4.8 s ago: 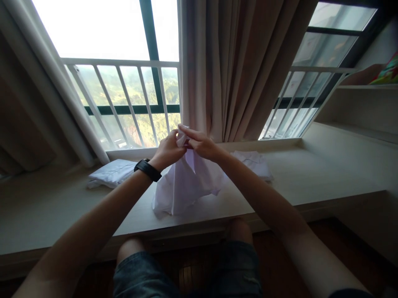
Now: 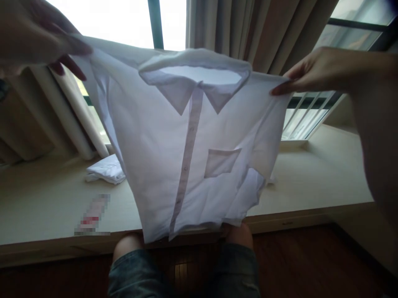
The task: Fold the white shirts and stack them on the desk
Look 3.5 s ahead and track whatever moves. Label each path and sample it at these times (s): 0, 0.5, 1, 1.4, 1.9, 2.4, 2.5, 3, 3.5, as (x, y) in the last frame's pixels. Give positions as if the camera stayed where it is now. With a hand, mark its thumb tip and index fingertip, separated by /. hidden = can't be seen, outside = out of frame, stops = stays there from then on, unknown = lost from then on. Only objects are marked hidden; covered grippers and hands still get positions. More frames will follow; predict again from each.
white long-sleeved collared shirt: hidden (184, 156) (185, 127) (183, 181) (184, 196) stops

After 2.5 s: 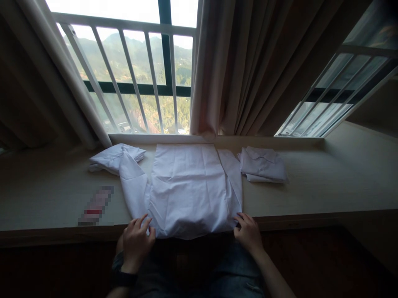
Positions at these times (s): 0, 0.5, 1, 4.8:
left hand: (151, 226)/(155, 218) (178, 205)/(178, 194) (178, 204)/(177, 194) (173, 203)/(177, 191)
right hand: (239, 226)/(232, 216) (231, 180)/(230, 172) (271, 179)/(266, 181) (196, 156)/(195, 154)

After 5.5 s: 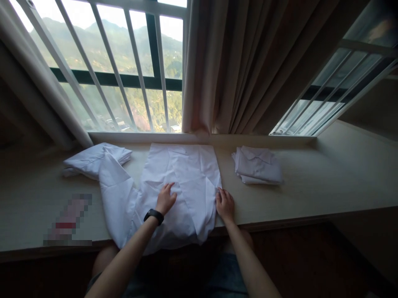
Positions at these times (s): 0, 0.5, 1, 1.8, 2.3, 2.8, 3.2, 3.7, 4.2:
left hand: (175, 193)/(176, 185) (180, 175)/(179, 171) unknown
right hand: (219, 195)/(219, 188) (218, 194)/(219, 189) (213, 199)/(217, 186) (214, 196)/(219, 185) (216, 204)/(218, 211) (219, 218)/(218, 224) (217, 219)/(218, 224) (217, 184)/(217, 183) (211, 189)/(211, 185)

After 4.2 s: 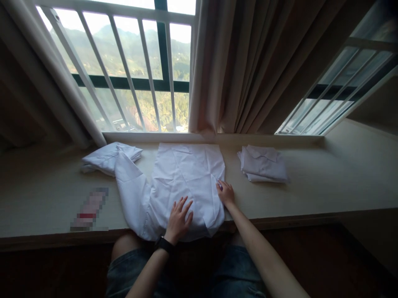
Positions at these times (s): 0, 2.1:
right hand: (217, 184)/(217, 181) (207, 214)/(203, 201)

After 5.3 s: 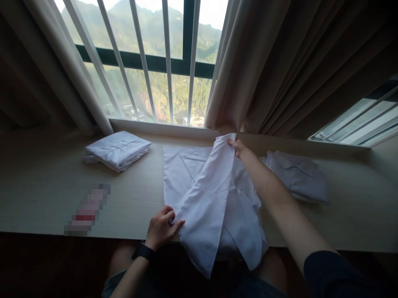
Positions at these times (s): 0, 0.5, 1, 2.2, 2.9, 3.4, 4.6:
white long-sleeved collared shirt: (211, 203) (210, 200) (212, 200) (205, 197) (207, 197) (206, 198) (204, 196)
left hand: (182, 220)/(175, 221) (180, 216)/(176, 217) (180, 215)/(175, 214) (168, 170)/(167, 164) (234, 250)/(236, 239) (229, 226)/(229, 212) (234, 232)/(235, 219)
right hand: (226, 139)/(228, 139) (227, 145)/(228, 146) (235, 154)/(238, 151) (241, 188)/(240, 184) (237, 259)/(246, 249) (241, 263)/(237, 266) (247, 197)/(244, 196)

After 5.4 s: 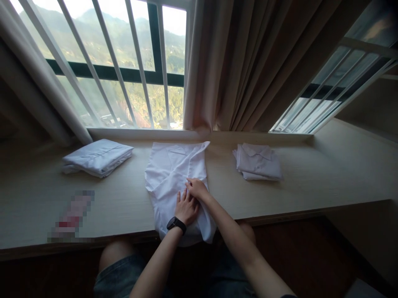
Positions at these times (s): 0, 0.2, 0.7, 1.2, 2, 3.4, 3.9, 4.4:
white long-sleeved collared shirt: (178, 188) (179, 188) (180, 188) (180, 189) (180, 189) (185, 196) (185, 197) (184, 201)
left hand: (199, 204)/(199, 194) (198, 204)/(197, 194) (196, 203)/(198, 195) (197, 203)/(197, 194) (195, 203)/(198, 195) (213, 218)/(210, 217) unknown
right hand: (188, 182)/(188, 179) (204, 191)/(203, 186) (210, 229)/(220, 220) (213, 228)/(215, 230) (203, 248)/(210, 238) (217, 253)/(219, 254) (211, 258)/(210, 248) (216, 196)/(211, 187)

